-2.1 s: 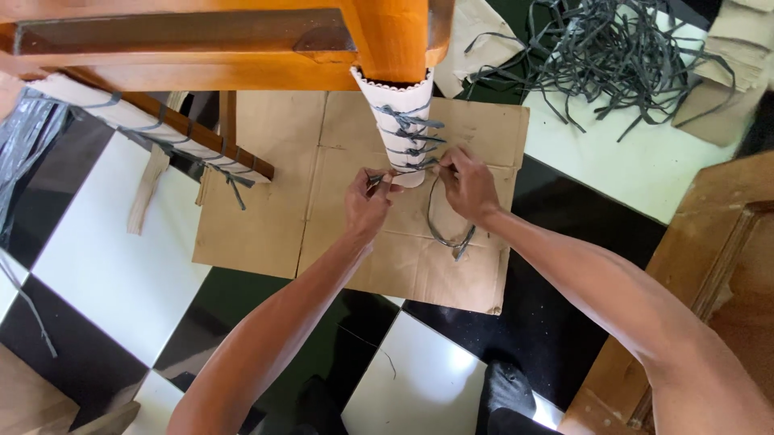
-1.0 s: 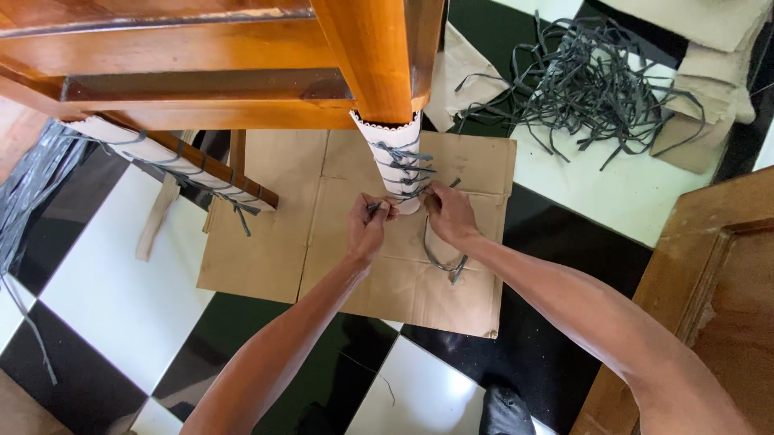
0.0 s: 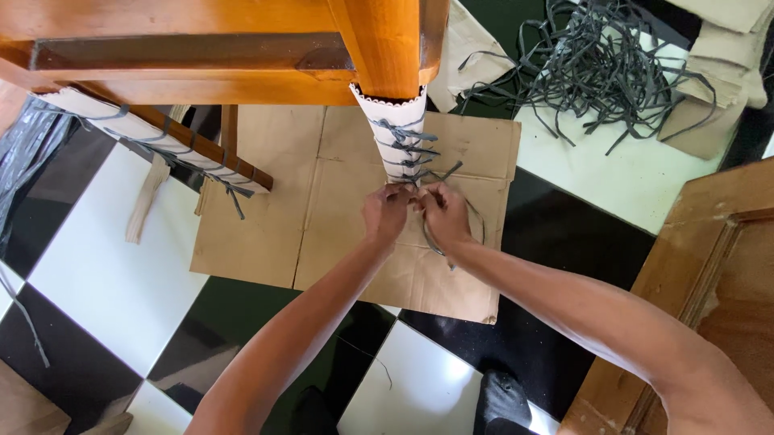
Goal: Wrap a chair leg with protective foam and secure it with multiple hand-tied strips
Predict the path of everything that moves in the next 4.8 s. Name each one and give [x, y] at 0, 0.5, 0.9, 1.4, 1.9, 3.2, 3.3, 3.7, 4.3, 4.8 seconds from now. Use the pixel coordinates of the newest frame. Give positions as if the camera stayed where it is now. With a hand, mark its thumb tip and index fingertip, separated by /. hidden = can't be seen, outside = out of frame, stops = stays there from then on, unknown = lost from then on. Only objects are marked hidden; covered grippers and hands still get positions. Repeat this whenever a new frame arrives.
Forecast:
dark gray tying strip: [427, 236] [427, 236] [427, 236] [427, 236] [427, 236] [427, 236] [429, 217] [464, 159] [438, 140] [392, 168]
left hand: [410, 189]/[409, 192] [407, 191]/[411, 196] [403, 198]/[402, 195] [405, 196]/[400, 197] [405, 196]/[404, 192] [363, 211]/[363, 202] [363, 211]/[363, 202] [363, 203]/[364, 193] [380, 179]/[379, 178] [387, 205]/[386, 207]
right hand: [425, 192]/[416, 196] [417, 199]/[408, 201] [418, 195]/[413, 199] [417, 186]/[412, 198] [414, 187]/[408, 198] [431, 236]/[442, 220] [422, 239]/[433, 225] [448, 181]/[452, 180] [428, 181]/[418, 166] [430, 200]/[428, 197]

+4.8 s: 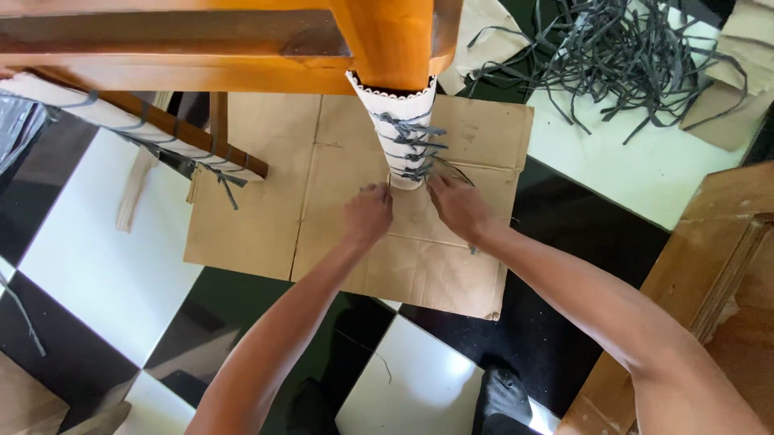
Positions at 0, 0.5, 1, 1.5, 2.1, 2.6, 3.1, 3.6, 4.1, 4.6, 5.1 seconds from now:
dark gray tying strip: [392, 182] [377, 200] [386, 203] [394, 199] [389, 196] [387, 204] [395, 201] [401, 181] [401, 184] [400, 192] [410, 197]
left hand: [387, 194]/[386, 195] [380, 209]/[378, 212] [391, 211]/[390, 212] [402, 204]/[396, 208] [402, 191]/[400, 194] [402, 193]/[402, 198] [385, 187]/[383, 194] [381, 185]/[382, 190] [382, 183]/[384, 186] [407, 187]/[403, 191] [408, 185]/[409, 186]
right hand: [432, 189]/[430, 185] [419, 196]/[417, 193] [413, 198]/[409, 194] [409, 203]/[401, 199] [412, 201]/[412, 197] [411, 196]/[417, 199] [429, 187]/[432, 187] [439, 170]/[437, 165] [430, 176]/[429, 175] [427, 183]/[425, 194] [419, 196]/[413, 201]

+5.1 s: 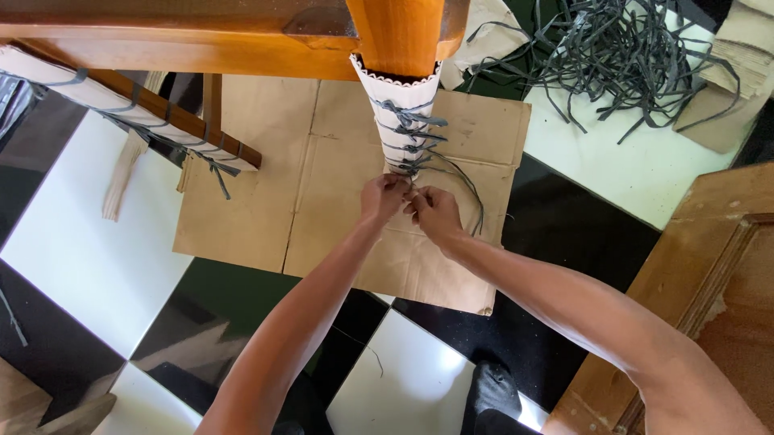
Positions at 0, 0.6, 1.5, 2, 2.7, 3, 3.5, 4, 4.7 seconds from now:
left hand: [404, 184]/[405, 185] [405, 182]/[404, 181] [400, 187]/[404, 187] [402, 183]/[405, 189] [398, 181]/[398, 193] [390, 183]/[396, 182] [405, 186]/[401, 187] [397, 189]/[398, 188] [370, 202]/[369, 197]
right hand: [414, 195]/[409, 200] [416, 187]/[420, 177] [413, 180]/[414, 182] [413, 178]/[412, 180] [405, 189]/[404, 181] [411, 179]/[407, 179] [415, 182]/[412, 186] [415, 180]/[415, 193] [450, 186]/[453, 180]

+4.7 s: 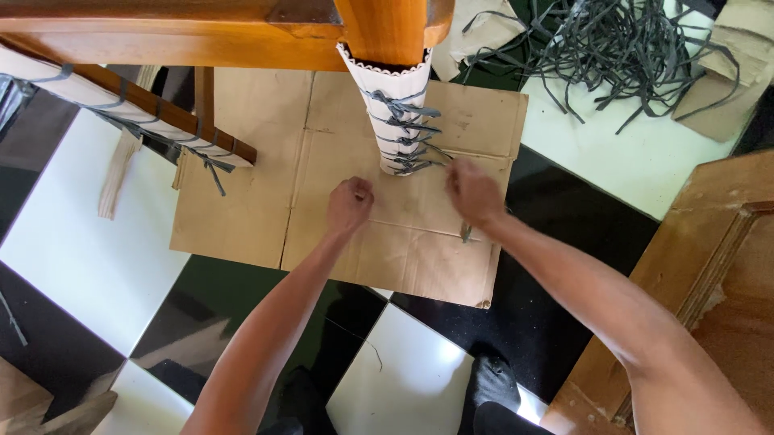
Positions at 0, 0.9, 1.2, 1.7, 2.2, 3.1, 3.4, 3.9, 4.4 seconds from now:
dark gray tying strip: [467, 227] [467, 227] [467, 227] [419, 175] [526, 126] [515, 113] [507, 116] [495, 123] [499, 117]
left hand: [368, 195]/[367, 191] [254, 241]/[253, 237] [220, 261]/[223, 258] [246, 263]/[249, 256] [238, 267]/[241, 264] [244, 269]/[248, 263] stops
right hand: [449, 179]/[452, 173] [546, 118]/[552, 114] [473, 170]/[484, 161] [485, 164]/[493, 159] [574, 109]/[588, 115] [535, 111]/[547, 104] [529, 112]/[536, 107] stops

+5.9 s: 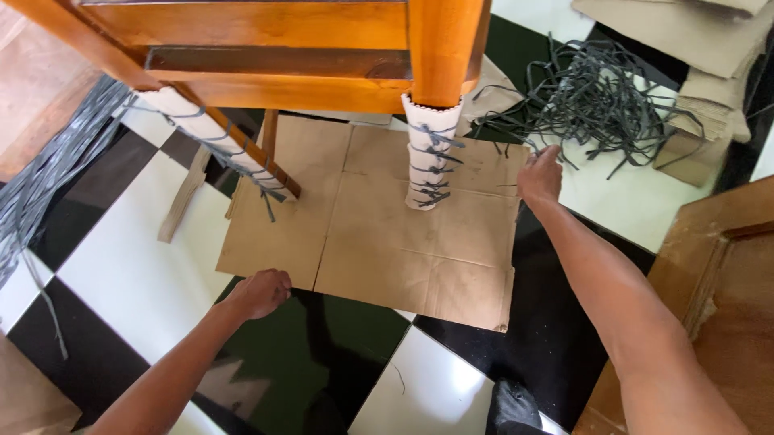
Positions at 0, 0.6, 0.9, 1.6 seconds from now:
dark gray tying strip: [530, 151] [534, 152] [531, 150] [521, 170]
left hand: [287, 293]/[287, 289] [288, 289]/[290, 283] [291, 286]/[295, 280] [263, 266]/[264, 266]
right hand: [535, 156]/[543, 155] [539, 156]/[547, 155] [538, 155]/[545, 153] [522, 166]/[526, 156]

